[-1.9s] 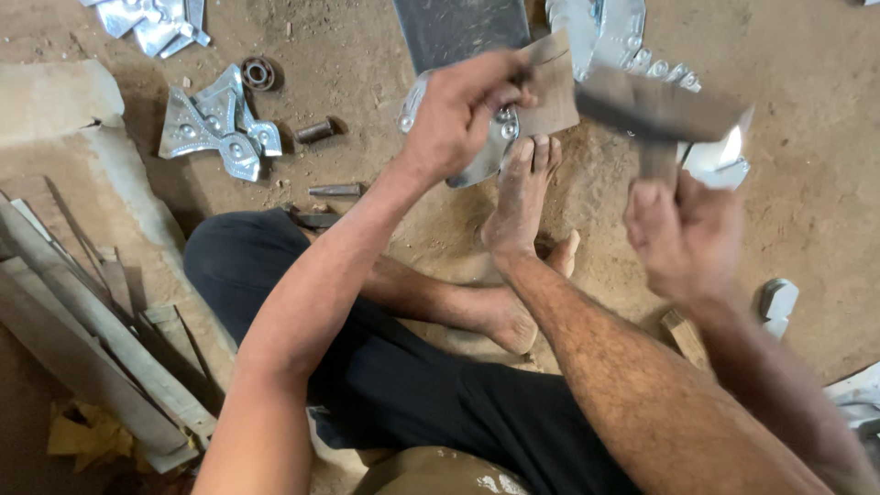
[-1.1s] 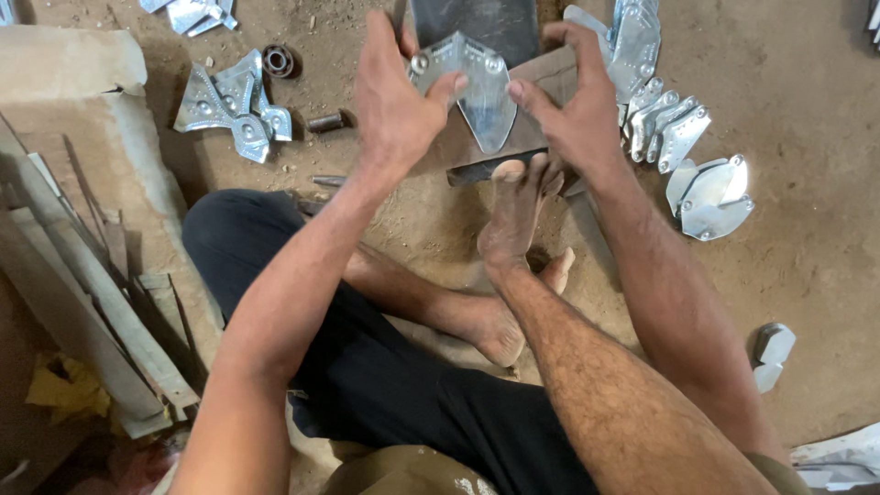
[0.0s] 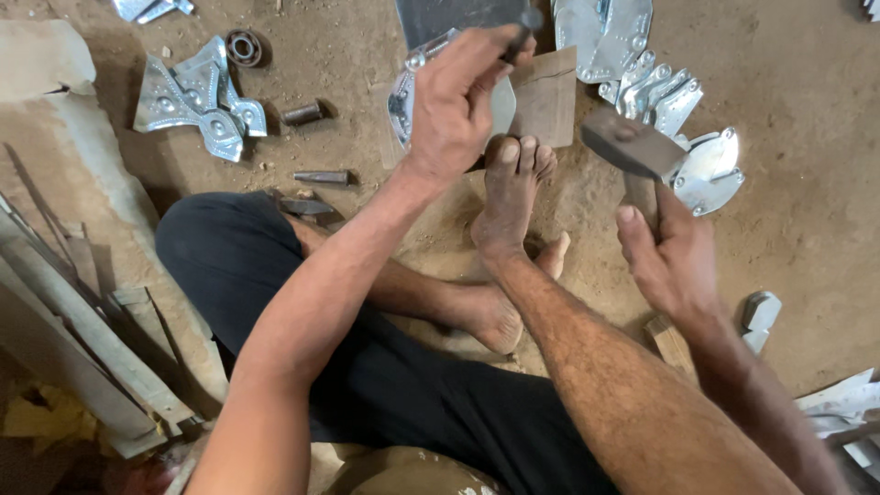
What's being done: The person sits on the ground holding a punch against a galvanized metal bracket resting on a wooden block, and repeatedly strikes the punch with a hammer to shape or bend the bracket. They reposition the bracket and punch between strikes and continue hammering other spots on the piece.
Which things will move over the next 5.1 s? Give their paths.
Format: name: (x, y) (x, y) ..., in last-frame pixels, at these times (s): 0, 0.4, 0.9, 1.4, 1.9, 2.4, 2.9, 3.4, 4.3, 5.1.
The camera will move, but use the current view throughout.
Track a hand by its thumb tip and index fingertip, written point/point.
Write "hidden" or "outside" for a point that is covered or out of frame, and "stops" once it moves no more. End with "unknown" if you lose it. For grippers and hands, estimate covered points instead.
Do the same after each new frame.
hammer with wooden handle: (638, 168) (637, 49) (630, 55) (644, 56) (655, 58) (665, 58) (658, 101) (729, 92) (598, 180) (586, 211)
steel rod punch: (518, 43) (525, 50) (525, 55) (533, 59) (539, 64) (543, 69) (508, 33) (524, 52) (452, 9) (417, 2)
embossed galvanized V-shaped bracket: (447, 80) (447, 80) (447, 80) (447, 80) (447, 80) (447, 80) (447, 80) (447, 80) (447, 80) (471, 91)
left hand: (497, 53)/(523, 18) (495, 60)/(531, 27) (496, 65)/(533, 33) (501, 69)/(539, 36) (501, 79)/(541, 44) (505, 83)/(545, 49) (499, 45)/(527, 20) (512, 68)/(538, 41) (503, 33)/outside (478, 16)/outside
right hand: (631, 208)/(636, 210) (680, 139)/(669, 168) (666, 132)/(665, 163) (671, 136)/(676, 177) (678, 146)/(684, 179) (673, 147)/(675, 189) (664, 177)/(647, 217) (738, 174)/(688, 213) (589, 198)/(607, 198) (594, 49)/(601, 35)

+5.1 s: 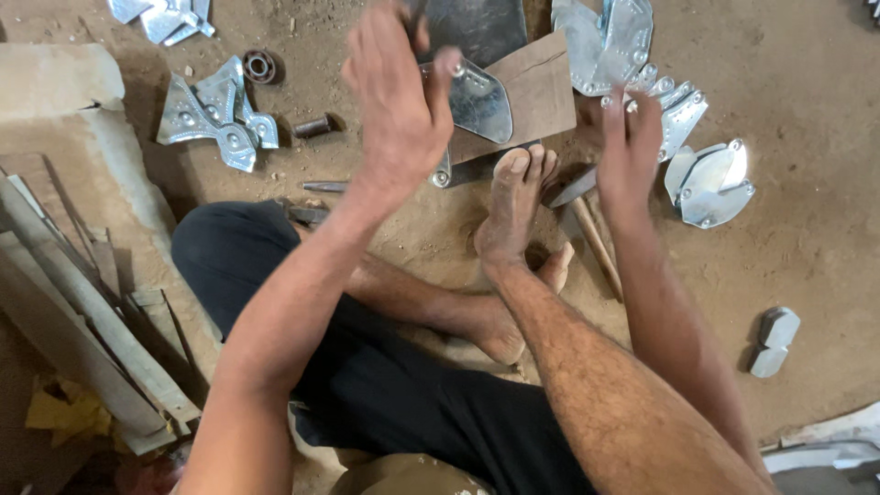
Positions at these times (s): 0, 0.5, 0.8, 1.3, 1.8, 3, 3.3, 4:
hammer with wooden handle: (586, 220) (599, 210) (638, 165) (660, 98) (630, 92) (646, 113) (675, 129) (662, 96)
steel rod punch: (415, 19) (505, 63) (524, 76) (539, 75) (534, 89) (533, 98) (531, 76) (539, 95)
left hand: (474, 31)/outside (498, 71)/(526, 49) (499, 82)/(533, 50) (495, 88)/(540, 53) (505, 92)/(546, 62) (508, 90)/(548, 71) (506, 82)/(540, 58) (508, 98)/(548, 71)
right hand: (591, 62)/(599, 48) (600, 233)/(614, 231) (518, 156)/(535, 111) (668, 188)/(667, 220) (664, 182)/(671, 212) (664, 205)/(671, 232) (680, 220)/(668, 242) (686, 200)/(671, 241)

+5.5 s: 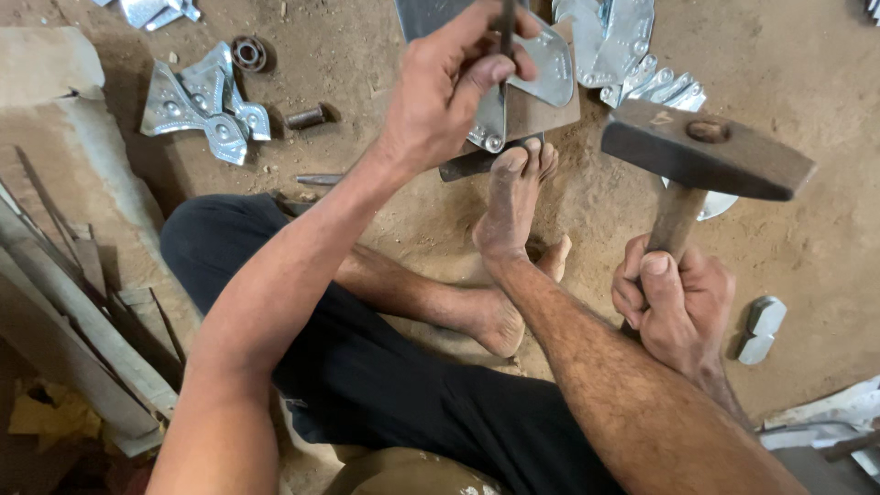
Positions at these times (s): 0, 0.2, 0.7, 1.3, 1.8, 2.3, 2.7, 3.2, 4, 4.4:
hammer with wooden handle: (692, 179) (673, 176) (674, 144) (830, 152) (754, 140) (691, 177) (665, 182) (649, 176) (619, 115) (611, 122)
steel rod punch: (506, 30) (515, 55) (535, 91) (536, 90) (534, 86) outside (453, 30) (523, 75) (518, 93) (516, 90)
embossed galvanized V-shaped bracket: (523, 66) (523, 66) (523, 66) (523, 66) (523, 66) (513, 59) (492, 115) (492, 124) stops
left hand: (503, 52)/(524, 28) (505, 77)/(536, 60) (503, 97)/(540, 82) (509, 90)/(546, 70) (504, 92)/(543, 70) (512, 41)/outside (483, 54)/(464, 32) (496, 89)/(529, 70) (489, 87)/(543, 70) (488, 85)/(535, 65)
right hand: (656, 250)/(630, 275) (648, 250)/(624, 279) (674, 242)/(651, 252) (730, 237)/(703, 270) (649, 203)/(652, 227) (667, 253)/(629, 283) (646, 252)/(621, 288) (633, 247)/(622, 286) (644, 209)/(638, 230) (639, 219)/(636, 236)

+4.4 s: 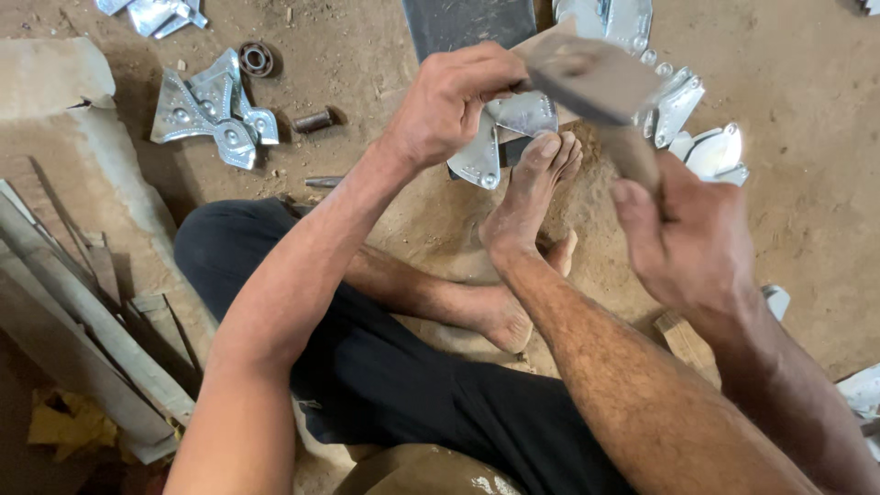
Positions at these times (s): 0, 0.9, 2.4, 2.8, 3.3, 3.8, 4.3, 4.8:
hammer with wooden handle: (615, 113) (700, 178) (627, 80) (624, 115) (590, 210) stops
steel rod punch: (520, 85) (471, 24) (508, 71) (503, 59) (448, 17) (440, 69) (452, 47) (447, 41)
thin brown wooden board: (520, 69) (520, 69) (520, 69) (520, 69) (520, 69) (520, 69) (559, 56) (546, 53)
embossed galvanized V-shaped bracket: (496, 121) (496, 121) (496, 121) (496, 121) (496, 108) (643, 25) (610, 27) (610, 27)
smooth riveted galvanized bracket: (715, 155) (715, 155) (715, 155) (715, 155) (715, 155) (715, 155) (715, 155) (750, 174)
left hand: (492, 81)/(538, 60) (498, 69)/(478, 40) (481, 76)/(527, 54) (488, 53)/(525, 38) (459, 97)/(435, 58) (493, 144)/(449, 52) (481, 129)/(460, 42) (472, 129)/(455, 27)
right hand: (645, 206)/(642, 224) (674, 246)/(645, 265) (660, 189)/(657, 202) (633, 193)/(638, 215) (577, 115)/(599, 66) outside (781, 88)/(812, 72) (702, 155)/(779, 140)

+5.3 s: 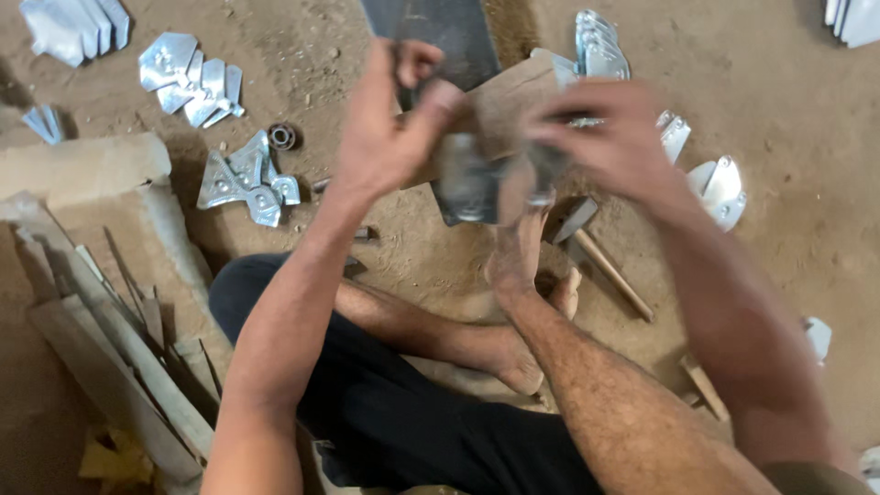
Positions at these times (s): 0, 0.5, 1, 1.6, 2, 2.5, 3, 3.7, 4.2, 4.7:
hammer with wooden handle: (594, 250) (594, 250) (587, 242) (631, 191) (701, 101) (651, 104) (693, 112) (671, 122) (713, 155) (748, 151)
steel rod punch: (403, 76) (465, 83) (457, 85) (512, 114) (519, 116) (521, 121) (523, 123) (528, 127) (532, 132) (513, 118)
thin brown wooden board: (498, 110) (507, 141) (501, 152) stops
smooth riveted galvanized bracket: (498, 168) (470, 165) (441, 176) stops
left hand: (462, 92)/(429, 51) (498, 165)/(461, 107) (466, 91)/(473, 67) (492, 127)/(507, 106) (486, 131)/(513, 98) (492, 131)/(516, 104) (493, 139)/(519, 114) (496, 138)/(525, 111) (500, 140)/(533, 115) (496, 129)/(519, 109)
right hand: (502, 114)/(501, 94) (501, 118)/(527, 34) (568, 246)/(591, 219) (654, 253)/(660, 266) (658, 172)/(654, 197) (645, 179)/(659, 211) (674, 192)/(676, 209) (656, 199)/(667, 218) (660, 193)/(676, 226) (733, 217)/(699, 244)

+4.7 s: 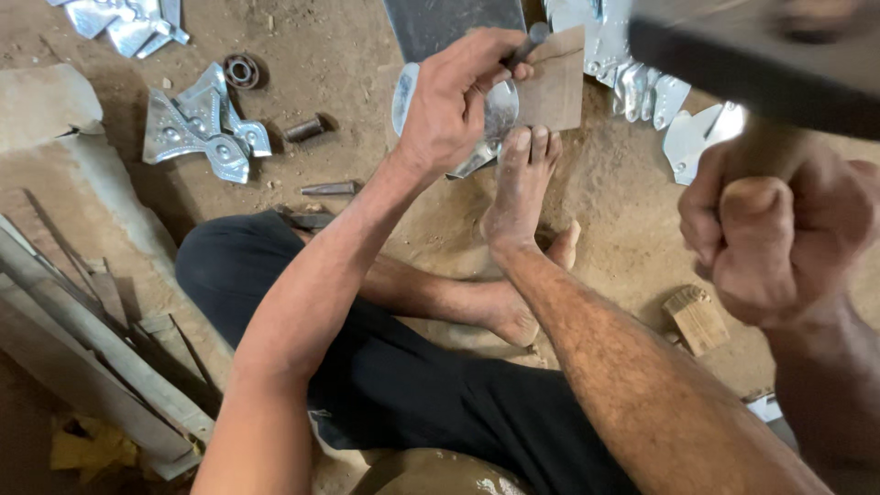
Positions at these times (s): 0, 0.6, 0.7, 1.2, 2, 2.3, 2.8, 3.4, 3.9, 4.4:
hammer with wooden handle: (777, 94) (635, 65) (770, 60) (670, 173) (692, 172) (637, 168) (646, 106) (747, 123) (761, 134) (760, 151)
steel rod punch: (523, 49) (529, 74) (527, 47) outside (476, 18) (522, 78) (527, 91) (541, 94) (543, 99) (545, 104)
left hand: (501, 63)/(531, 38) (510, 74)/(541, 47) (511, 64)/(540, 42) outside (479, 58)/(495, 30) (497, 89)/(521, 64) (488, 97)/(535, 72) (492, 102)/(538, 76) (489, 105)/(538, 79) (493, 109)/(542, 83)
right hand: (767, 168)/(720, 197) (700, 147)/(654, 186) (793, 127)/(701, 178) (655, 219)/(627, 258) (671, 225)/(635, 246) (631, 211)/(621, 248) (651, 188)/(647, 211) (716, 160)/(675, 183) (698, 190)/(677, 221) (680, 192)/(672, 191)

